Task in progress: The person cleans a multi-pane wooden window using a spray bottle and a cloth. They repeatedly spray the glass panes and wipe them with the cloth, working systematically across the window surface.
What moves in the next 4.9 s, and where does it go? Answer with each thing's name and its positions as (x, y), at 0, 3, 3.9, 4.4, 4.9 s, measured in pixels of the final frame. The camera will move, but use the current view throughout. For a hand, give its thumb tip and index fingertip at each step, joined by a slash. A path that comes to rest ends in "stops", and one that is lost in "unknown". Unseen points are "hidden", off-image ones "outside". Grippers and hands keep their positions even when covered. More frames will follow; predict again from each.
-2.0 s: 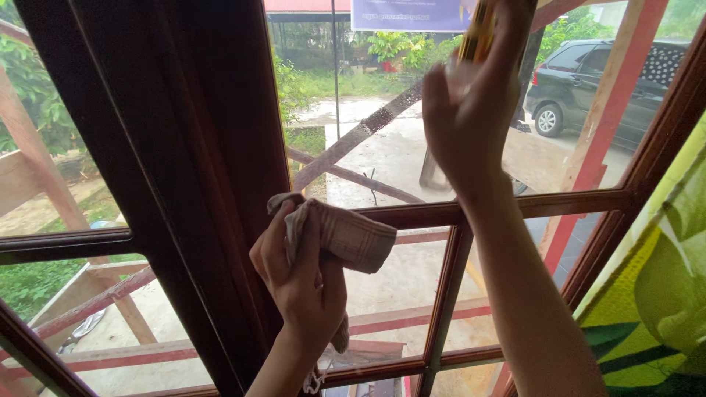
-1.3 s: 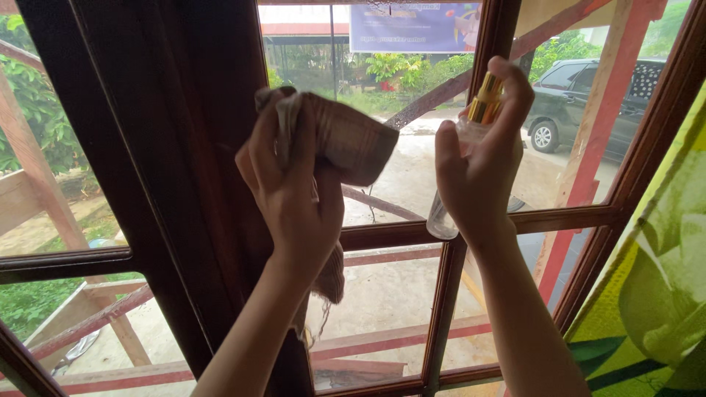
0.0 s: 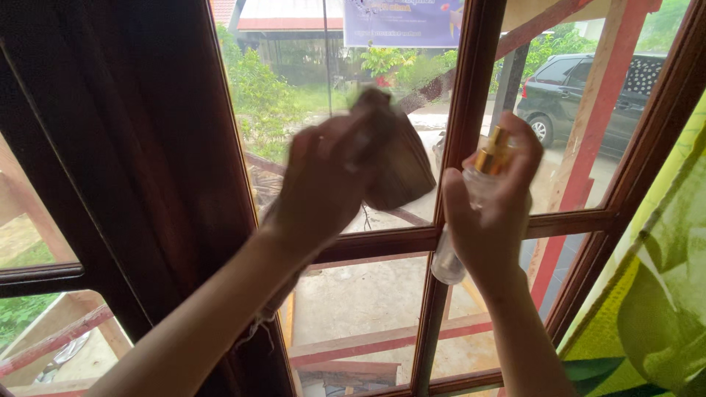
clear spray bottle with gold nozzle: (472, 202) (479, 180) (476, 162) (475, 166) (464, 144)
brown plaid cloth: (381, 165) (372, 178) (386, 145) (394, 126) (258, 72)
left hand: (387, 163)/(399, 124) (409, 97)/(423, 79) unknown
right hand: (453, 174)/(505, 124) (457, 158)/(513, 113) (455, 137)/(519, 81) (451, 136)/(516, 83) (441, 115)/(517, 48)

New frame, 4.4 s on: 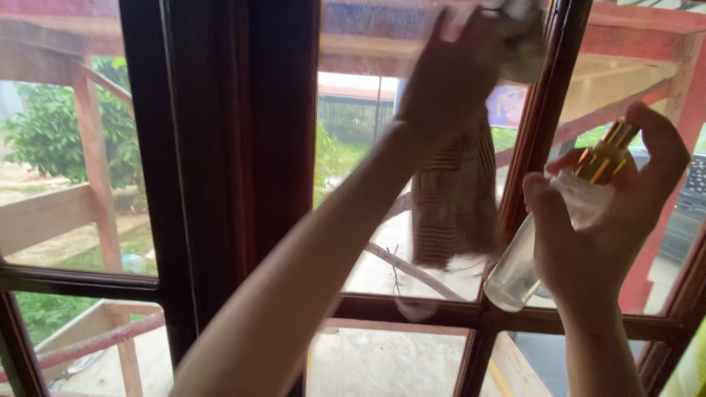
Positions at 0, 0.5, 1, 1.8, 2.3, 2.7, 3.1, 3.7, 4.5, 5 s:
clear spray bottle with gold nozzle: (560, 215) (556, 189) (526, 152) (528, 178) (572, 225) (485, 244) (531, 268) (513, 260) (601, 197) (573, 178)
brown plaid cloth: (461, 165) (337, 102) (352, 106) (330, 209) (380, 257) (382, 343) (298, 300) (358, 290) (436, 177) (444, 140)
left hand: (480, 59)/(489, 41) (425, 5)/outside (373, 5)/outside (333, 150)/(341, 132) (402, 225)/(413, 210) (428, 276)/(435, 266) (303, 265)/(315, 254) (365, 239)/(381, 221) (438, 106)/(459, 66) (441, 81)/(472, 41)
right hand: (532, 180)/(620, 131) (529, 156)/(633, 94) (510, 113)/(586, 38) (499, 143)/(578, 70) (537, 193)/(612, 126) (459, 213)/(506, 150) (501, 237)/(551, 180) (482, 222)/(531, 160) (569, 157)/(659, 86) (544, 144)/(617, 69)

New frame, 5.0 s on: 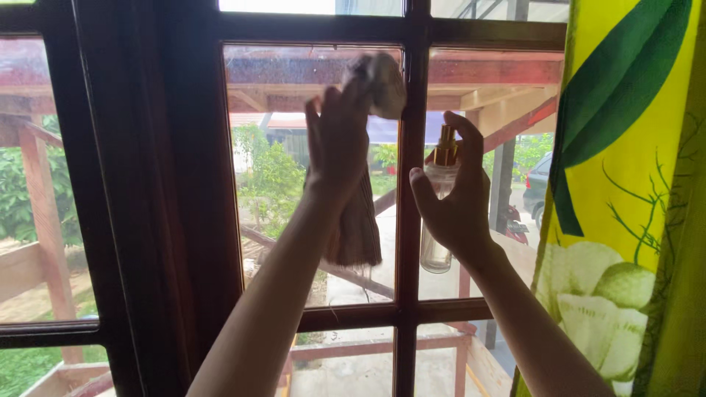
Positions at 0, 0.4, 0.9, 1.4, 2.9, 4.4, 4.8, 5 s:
clear spray bottle with gold nozzle: (441, 196) (436, 166) (395, 164) (419, 190) (531, 168) (593, 253) (579, 237) (576, 237)
brown plaid cloth: (360, 171) (366, 154) (248, 155) (298, 287) (394, 257) (447, 256) (435, 300) (432, 302)
left hand: (351, 123)/(368, 91) (377, 80)/(389, 52) (244, 94)/(253, 63) (316, 228)/(333, 203) (387, 214)/(409, 183) (507, 241)/(517, 228) (450, 259)/(451, 251) (440, 249)/(448, 235)
right hand: (420, 171)/(452, 114) (418, 137)/(452, 79) (377, 142)/(403, 87) (399, 166)/(426, 115) (515, 153)/(547, 101) (567, 225)/(606, 178) (557, 208)/(599, 162) (555, 210)/(599, 163)

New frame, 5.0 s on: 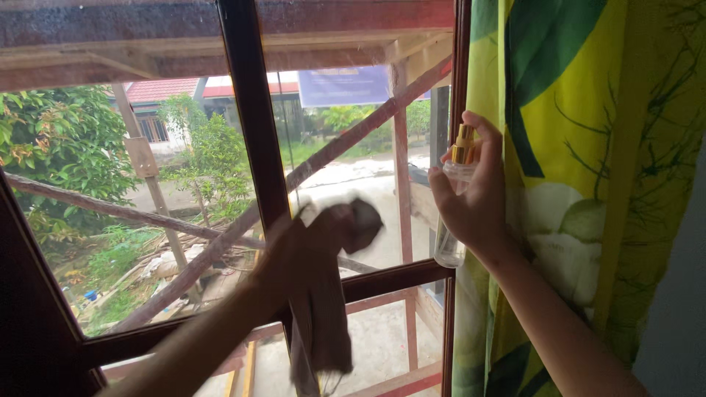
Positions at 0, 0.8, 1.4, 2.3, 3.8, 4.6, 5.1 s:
clear spray bottle with gold nozzle: (456, 196) (443, 197) (466, 196) (450, 196) (363, 244) (299, 208) (246, 78)
brown plaid cloth: (329, 285) (337, 313) (373, 188) (378, 280) (384, 300) (371, 261) (358, 165)
left hand: (333, 228)/(339, 212) (328, 299)/(327, 295) (375, 128)/(389, 96) (390, 268)/(403, 255) (371, 279)/(357, 257) (331, 235)/(300, 208) (283, 103)/(252, 97)
right hand: (436, 171)/(466, 118) (423, 173)/(454, 121) (445, 172)/(479, 121) (427, 177)/(453, 125) (376, 240)/(378, 226) (353, 213)/(329, 184) (340, 57)/(325, 7)

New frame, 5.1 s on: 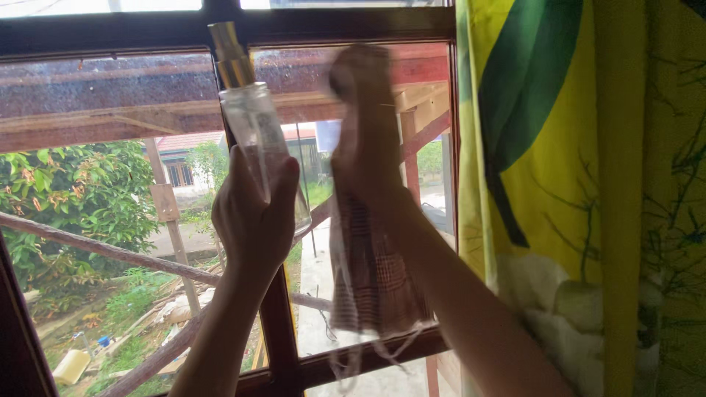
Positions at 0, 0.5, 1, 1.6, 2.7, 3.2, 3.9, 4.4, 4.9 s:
clear spray bottle with gold nozzle: (258, 138) (247, 138) (240, 141) (256, 167) (255, 163) (260, 165) (273, 284) (278, 294) (264, 281)
brown plaid cloth: (370, 221) (379, 202) (426, 198) (335, 234) (339, 320) (427, 355) (373, 327) (313, 195) (350, 265)
left hand: (293, 161)/(264, 154) (266, 165)/(263, 153) (259, 167)/(260, 157) (273, 192)/(268, 173) (270, 188)/(269, 177) (276, 193)/(272, 179) (287, 308)/(287, 289) (295, 313)/(290, 277) (282, 301)/(265, 269)
right hand: (352, 115)/(338, 71) (355, 105)/(338, 68) (417, 111)/(398, 79) (324, 163)/(300, 125) (305, 256)/(285, 226) (409, 321)/(398, 310) (362, 279)/(335, 262) (283, 109)/(252, 83) (313, 225)/(287, 206)

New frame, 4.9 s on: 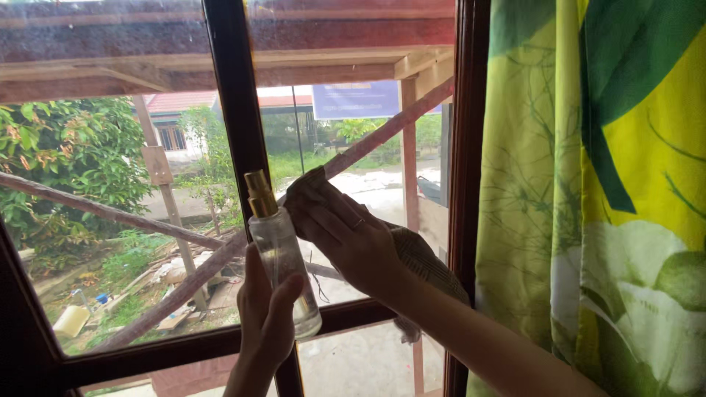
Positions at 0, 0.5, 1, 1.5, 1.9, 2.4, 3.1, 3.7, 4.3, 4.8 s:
clear spray bottle with gold nozzle: (281, 256) (283, 257) (279, 255) (266, 212) (267, 216) (262, 218) (278, 228) (238, 279) (104, 321) (54, 157)
brown plaid cloth: (370, 243) (334, 235) (331, 200) (320, 178) (425, 227) (358, 294) (430, 226) (349, 266) (275, 254) (218, 196)
left hand: (300, 277)/(281, 244) (295, 255)/(290, 240) (283, 250)/(282, 234) (274, 188)/(260, 174) (277, 202)/(253, 179) (267, 201)/(250, 182) (286, 208)/(272, 192) (228, 232)/(194, 173) (39, 240)/(43, 146) (84, 117)/outside
right hand: (332, 201)/(306, 180) (301, 164)/(274, 139) (306, 112)/(279, 82) (288, 37)/(263, 12) (405, 173)/(397, 147) (329, 234)/(312, 219) (408, 127)/(399, 110) (341, 161)/(333, 129) (248, 134)/(231, 103) (185, 54)/(149, 12)

